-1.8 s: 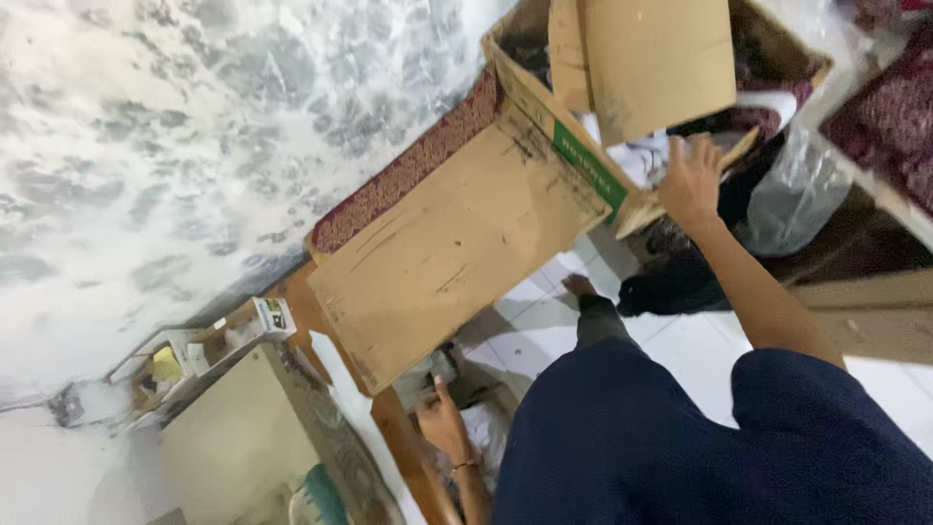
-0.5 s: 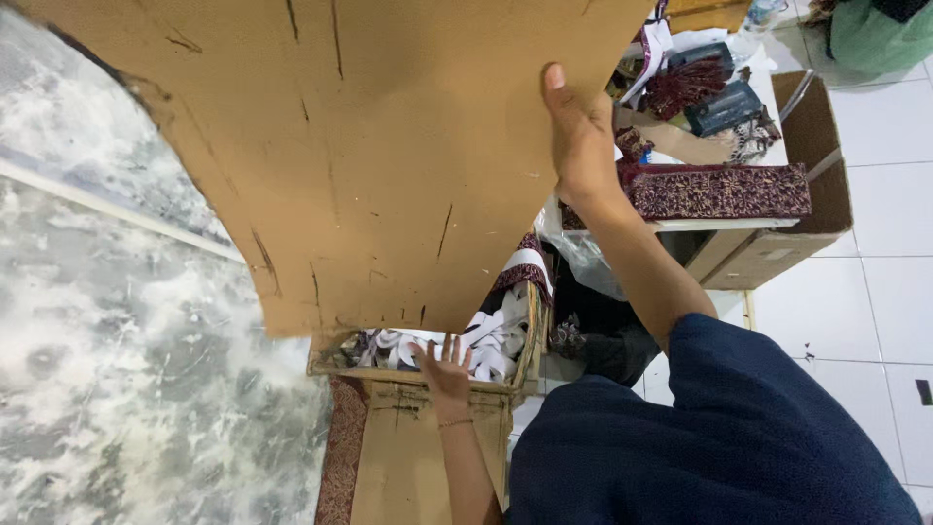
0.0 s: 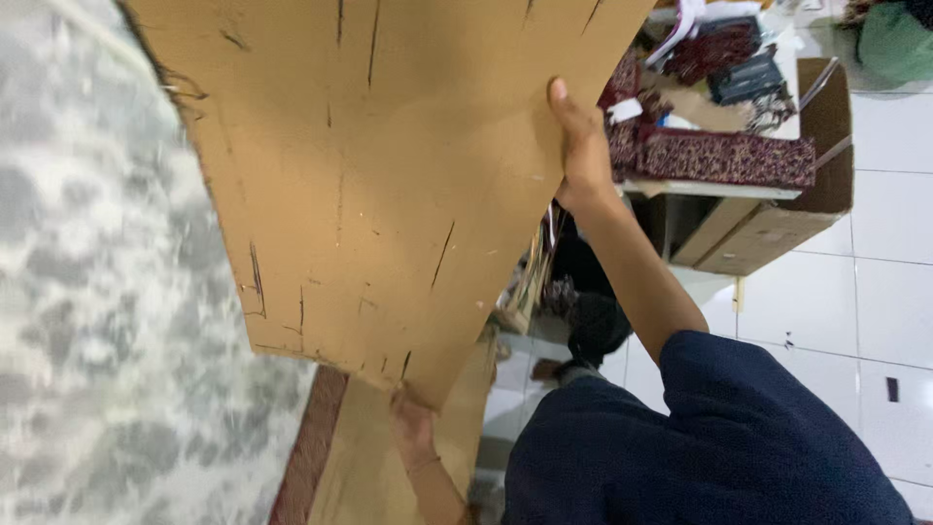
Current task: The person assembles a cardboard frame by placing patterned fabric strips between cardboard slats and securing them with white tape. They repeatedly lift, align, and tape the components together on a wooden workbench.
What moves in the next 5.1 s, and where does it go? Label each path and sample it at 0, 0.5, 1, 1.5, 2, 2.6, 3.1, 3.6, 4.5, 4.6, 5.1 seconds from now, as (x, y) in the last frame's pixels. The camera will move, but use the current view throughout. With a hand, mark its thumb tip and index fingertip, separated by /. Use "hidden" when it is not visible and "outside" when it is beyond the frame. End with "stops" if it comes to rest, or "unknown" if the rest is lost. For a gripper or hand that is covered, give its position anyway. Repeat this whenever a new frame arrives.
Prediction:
brown cardboard sheet with black marks: (386, 175) (388, 391) (381, 394) (383, 415) (400, 423) (412, 420) (403, 410) (407, 402) (413, 394) (416, 384) (415, 374)
left hand: (392, 396)/(395, 386) outside outside outside outside outside outside outside (467, 435)/(428, 451) (475, 425)/(437, 438) (458, 425)/(422, 457)
right hand: (557, 91)/(537, 82) (467, 306)/(473, 308) (459, 306)/(462, 307) (484, 288)/(489, 293) (368, 286)/(354, 268) (379, 290)/(371, 263) (432, 313)/(419, 286) (438, 299)/(423, 271) (465, 316)/(451, 301) stops

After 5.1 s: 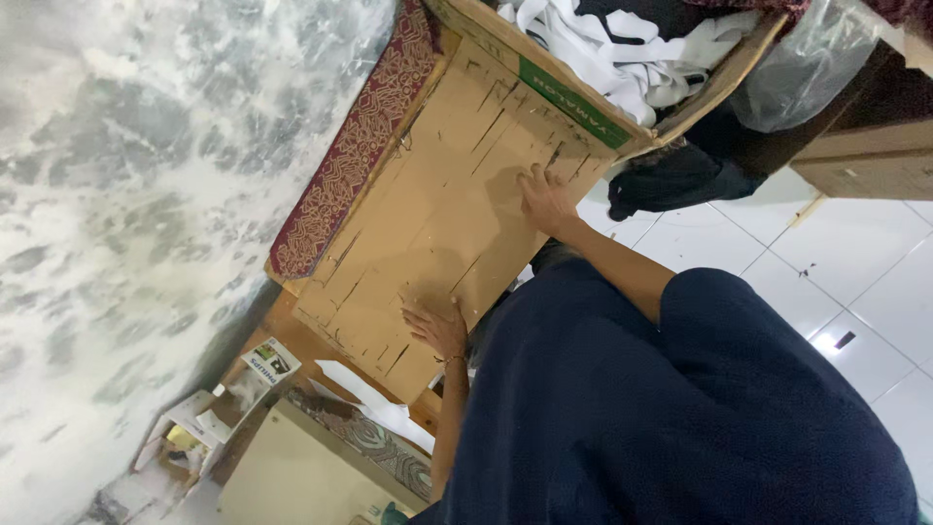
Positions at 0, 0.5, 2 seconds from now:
brown cardboard sheet with black marks: (442, 226) (439, 217) (445, 251)
left hand: (457, 294)/(410, 300) (476, 286)/(437, 290) (493, 286)/(463, 289)
right hand: (527, 201)/(521, 176) (512, 197)/(498, 175) (307, 253)/(299, 251)

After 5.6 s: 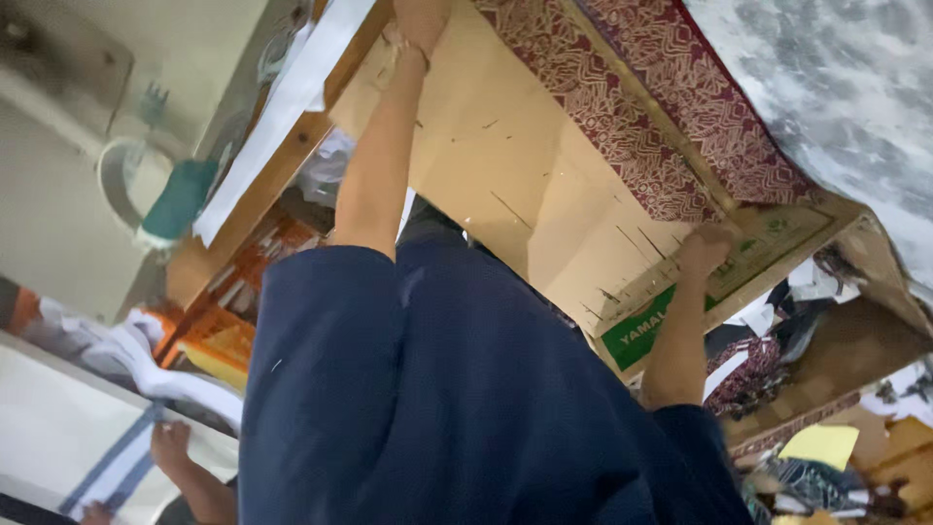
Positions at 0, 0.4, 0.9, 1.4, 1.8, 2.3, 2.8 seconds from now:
right hand: (710, 217)/(720, 218) (638, 226)/(639, 230) (633, 224)/(643, 221) (565, 174)/(571, 166) (523, 156)/(528, 141) (525, 147)/(528, 136) (538, 139)/(541, 132)

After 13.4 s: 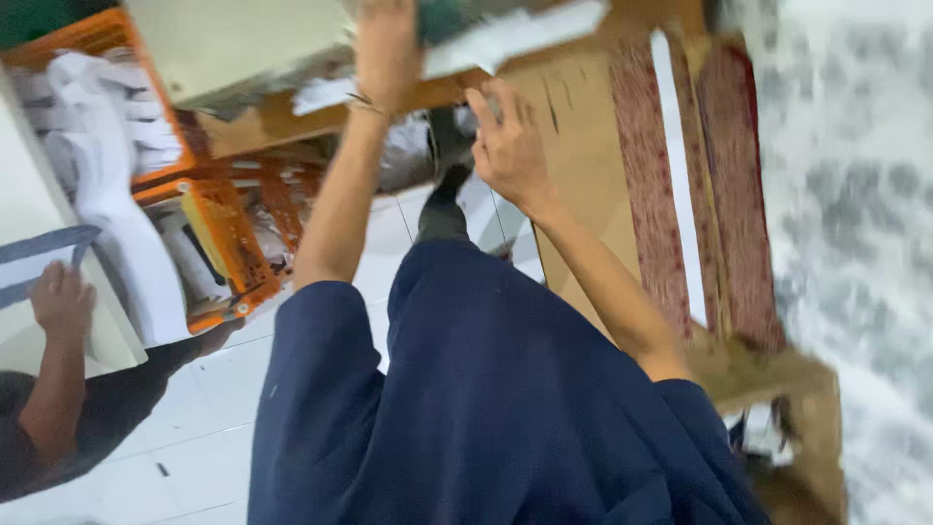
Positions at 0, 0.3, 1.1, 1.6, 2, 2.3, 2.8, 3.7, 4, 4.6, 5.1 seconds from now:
beige heat press lid with green-grip lever: (277, 36) outside outside outside stops
cardboard sheet with red and white strips: hidden hidden hidden (371, 103) (386, 103) (375, 100) (369, 41) (595, 108) (649, 167) (640, 166) (630, 171)
red patterned fabric strip with white backing: hidden hidden hidden hidden hidden hidden (355, 103) (536, 163) (589, 178) (602, 176) (597, 184)
left hand: (418, 38)/outside (431, 52)/(423, 22) (259, 30)/outside (255, 132)/(230, 135) (228, 148)/(193, 153) (204, 140)/(192, 151) (95, 121)/(99, 129) outside outside (562, 64)/(572, 33) (591, 148)/(602, 137)
right hand: (485, 141)/(479, 96) (434, 50)/outside outside (486, 106)/(501, 89) (601, 5)/outside outside (551, 46)/(552, 31) (688, 210)/(688, 206) (694, 281)/(698, 280) (631, 270)/(658, 269) (627, 268)/(629, 267)

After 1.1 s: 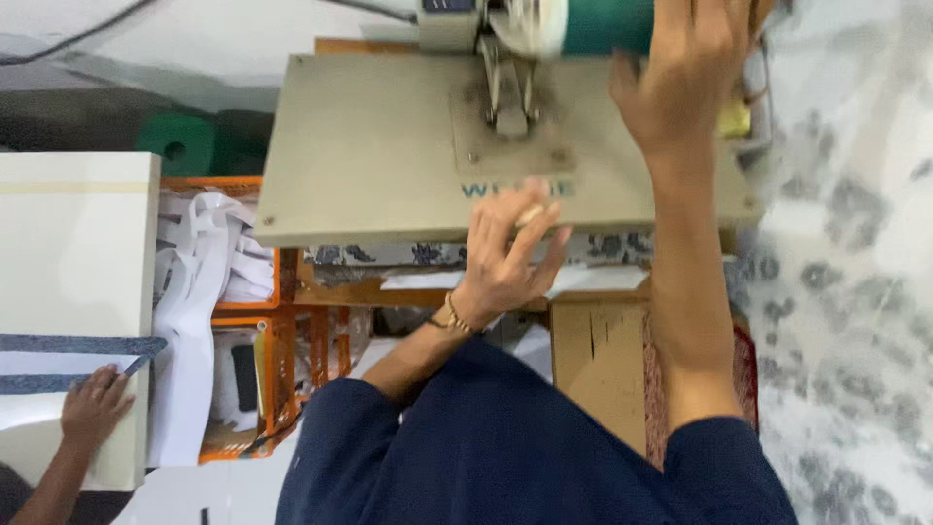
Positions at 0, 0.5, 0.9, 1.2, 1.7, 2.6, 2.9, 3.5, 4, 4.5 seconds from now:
beige heat press lid with green-grip lever: (510, 146) outside stops
cardboard sheet with red and white strips: hidden (524, 219) (512, 203) (502, 200) (515, 159) (689, 225) (719, 269) (700, 259) (691, 263) (691, 263)
red patterned fabric strip with white backing: hidden hidden hidden hidden (492, 206) (635, 264) (669, 275) (668, 265) (660, 270) (702, 287)
left hand: (559, 230)/(556, 205) (402, 222)/(379, 222) (364, 226)/(335, 229) (349, 221)/(336, 228) (298, 220)/(298, 224) (531, 130)/(528, 117) (642, 127)/(645, 121) (655, 178)/(668, 157) (665, 244)/(676, 236) (671, 233)/(667, 256)
right hand: (622, 36)/(643, 0) (634, 240)/(648, 228) (701, 144)/(726, 135) (678, 109)/(694, 100) (647, 164)/(645, 148) (747, 307)/(745, 302) (742, 363)/(744, 363) (676, 342)/(699, 343) (670, 339)/(671, 338) (753, 374)/(751, 375)

